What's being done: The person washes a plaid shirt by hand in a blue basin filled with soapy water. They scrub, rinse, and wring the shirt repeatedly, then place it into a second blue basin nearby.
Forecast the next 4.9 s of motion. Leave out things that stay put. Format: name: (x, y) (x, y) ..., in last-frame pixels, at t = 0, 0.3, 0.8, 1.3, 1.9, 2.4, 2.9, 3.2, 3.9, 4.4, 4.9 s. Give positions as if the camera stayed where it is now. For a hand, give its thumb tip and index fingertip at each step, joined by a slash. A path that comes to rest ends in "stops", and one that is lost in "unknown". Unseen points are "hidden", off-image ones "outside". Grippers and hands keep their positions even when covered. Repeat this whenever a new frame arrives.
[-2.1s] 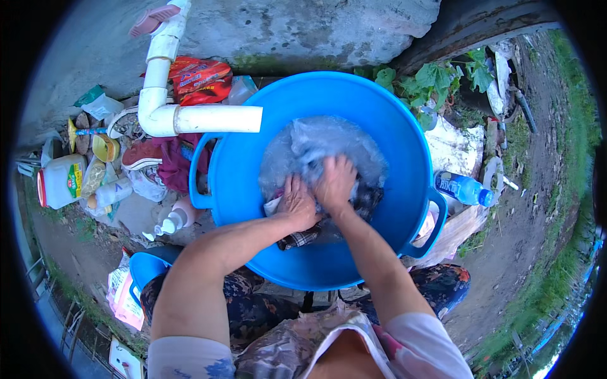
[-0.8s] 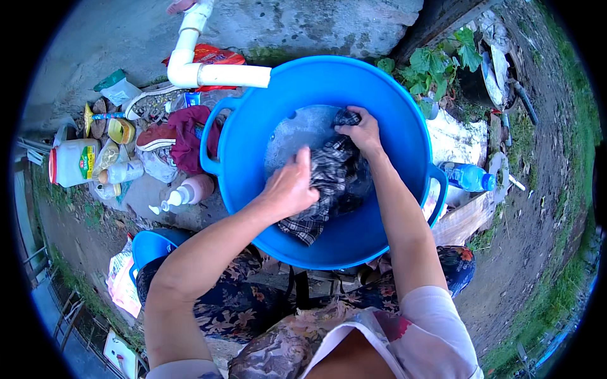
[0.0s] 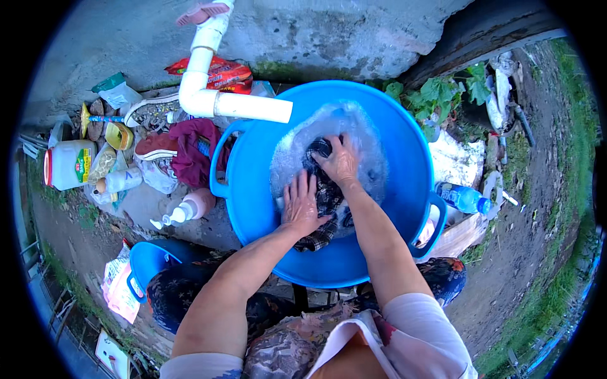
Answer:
dark plaid shirt: (322, 192) (315, 211) (320, 204) (324, 201) (328, 206) (333, 203) (338, 193) (324, 209) (334, 191) (331, 197) (325, 208)
left hand: (327, 217)/(310, 175) (321, 217)/(313, 187) (323, 216)/(311, 184) (328, 217)/(320, 185) (327, 218)/(320, 186) (330, 217)/(322, 183) (334, 215)/(324, 178) (330, 214)/(322, 180) (332, 212)/(323, 175) (333, 212)/(321, 176) (329, 214)/(320, 180)
right hand: (319, 157)/(330, 145) (301, 210)/(310, 191) (313, 203)/(318, 188) (324, 186)/(329, 176) (327, 192)/(330, 186) (351, 166)/(353, 165) (350, 151)/(351, 155) (319, 171)/(325, 168) (335, 147)/(340, 147) (326, 146)/(333, 148) (314, 169)/(319, 159)

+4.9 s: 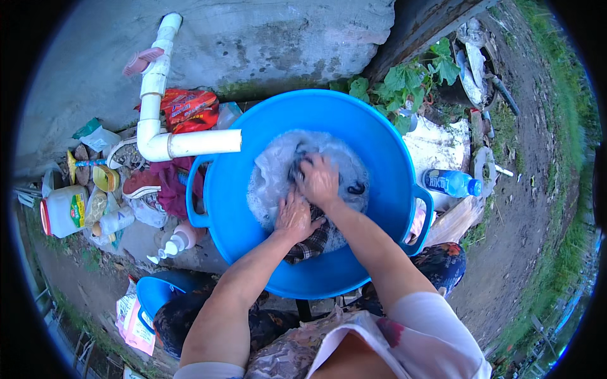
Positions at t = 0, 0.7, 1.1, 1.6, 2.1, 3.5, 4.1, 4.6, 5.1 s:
dark plaid shirt: (315, 216) (321, 198) (312, 214) (312, 209) (321, 206) (313, 203) (302, 193) (327, 174) (317, 186)
left hand: (321, 221)/(307, 188) (322, 219)/(305, 185) (319, 218)/(307, 190) (319, 222)/(307, 192) (316, 200)/(298, 183) (303, 186)/(294, 182) (271, 172)/(278, 171) (310, 147)/(314, 141) (308, 212)/(276, 177)
right hand: (298, 179)/(301, 168) (315, 148)/(321, 151) (300, 192)/(307, 183) (307, 200)/(312, 190) (318, 144)/(335, 139) (332, 198)/(345, 183) (320, 221)/(331, 212) (370, 180)/(358, 177) (346, 137)/(357, 129)

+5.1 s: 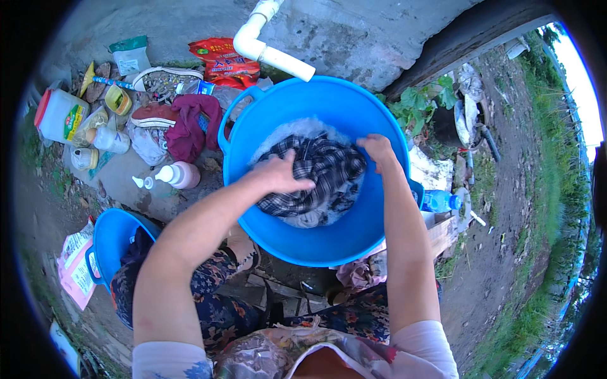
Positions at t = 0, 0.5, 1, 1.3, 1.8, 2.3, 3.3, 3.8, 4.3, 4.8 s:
dark plaid shirt: (318, 171) (314, 181) (301, 179) (315, 192) (308, 199) (310, 201) (306, 202) (306, 200) (310, 199) (311, 189)
left hand: (308, 186)/(284, 152) (307, 206)/(312, 169) (317, 219)/(305, 187) (309, 192)/(298, 178) (316, 211)/(302, 181) (315, 215)/(308, 189) (312, 209)/(301, 181) (309, 212)/(296, 183) (311, 210)/(297, 181) (312, 208)/(297, 177)
right hand: (353, 137)/(362, 136) (335, 159)/(342, 156) (320, 149)/(329, 145) (335, 145)/(344, 146) (295, 170)/(302, 162) (291, 179)/(296, 173) (294, 189)/(301, 183) (303, 185)/(307, 178) (307, 178)/(310, 174) (312, 166)/(313, 163)

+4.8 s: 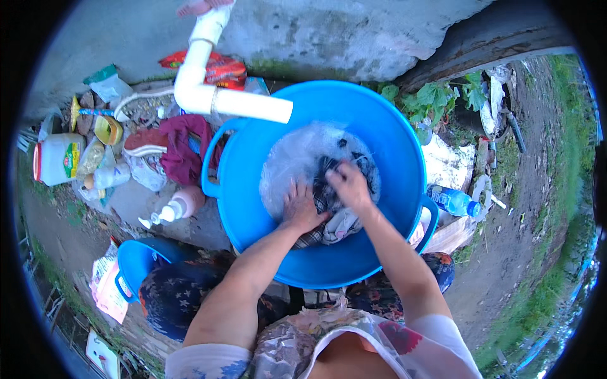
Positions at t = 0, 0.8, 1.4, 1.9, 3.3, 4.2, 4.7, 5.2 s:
dark plaid shirt: (325, 194) (327, 200) (336, 184) (338, 187) (328, 186) (318, 186) (323, 182) (325, 182)
left hand: (327, 213)/(311, 179) (332, 213)/(314, 176) (329, 154)/(337, 160) (310, 179)/(313, 171) (317, 177)/(304, 162) (320, 205)/(292, 170) (323, 208)/(302, 175) (314, 192)/(308, 173)
right hand: (324, 172)/(326, 167) (317, 153)/(325, 151) (325, 218)/(348, 188) (377, 171)/(365, 146) (335, 168)/(342, 144) (333, 175)/(341, 159) (322, 140)/(331, 131) (317, 145)/(326, 140)

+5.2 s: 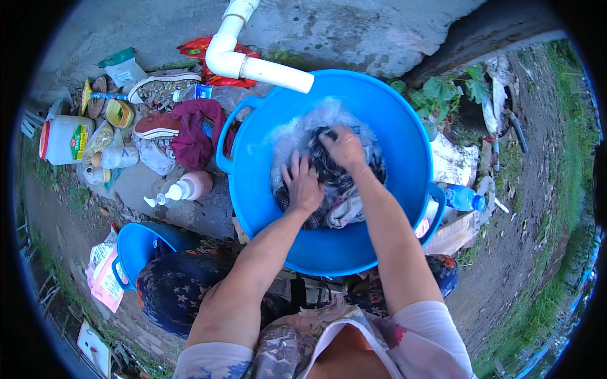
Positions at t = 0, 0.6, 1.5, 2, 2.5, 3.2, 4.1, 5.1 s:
dark plaid shirt: (329, 173) (333, 176) (348, 177) (335, 180) (335, 176) (333, 186) (332, 181) (326, 193)
left hand: (318, 184)/(312, 166) (340, 203)/(317, 162) (359, 202)/(348, 154) (333, 207)/(312, 164) (338, 201)/(319, 167) (329, 202)/(314, 173) (328, 206)/(311, 177) (251, 221)/(243, 209)
right hand: (321, 137)/(330, 133) (369, 152)/(371, 154) (385, 142)/(385, 146) (342, 158)/(354, 151) (335, 146)/(348, 132) (333, 180)/(345, 169) (337, 145)/(343, 142) (320, 167)/(335, 163)

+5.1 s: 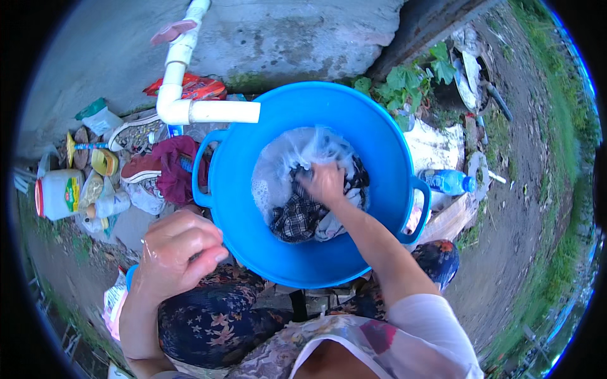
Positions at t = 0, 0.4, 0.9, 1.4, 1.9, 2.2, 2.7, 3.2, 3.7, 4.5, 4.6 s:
dark plaid shirt: (308, 204) (303, 206) (298, 206) (301, 195) (308, 195) (300, 200) (314, 189) (312, 185) (311, 186) (308, 180) (318, 193)
left hand: (221, 261)/(213, 251) outside (286, 239)/(268, 196) (268, 211)/(270, 195) (263, 142)/(281, 136) (276, 149)/(288, 152) (318, 211)/(290, 175) (321, 210)/(285, 175) (294, 176)/(276, 158) (311, 157)/(300, 158) (320, 176)/(314, 166)
right hand: (297, 180)/(312, 173) (293, 212)/(300, 200) (285, 218)/(293, 208) (323, 159)/(337, 128) (306, 197)/(306, 168) (316, 174)/(318, 160) (321, 173)/(329, 162) (308, 155)/(318, 139) (301, 166)/(310, 154) (324, 137)/(319, 151) (329, 178)/(333, 172)

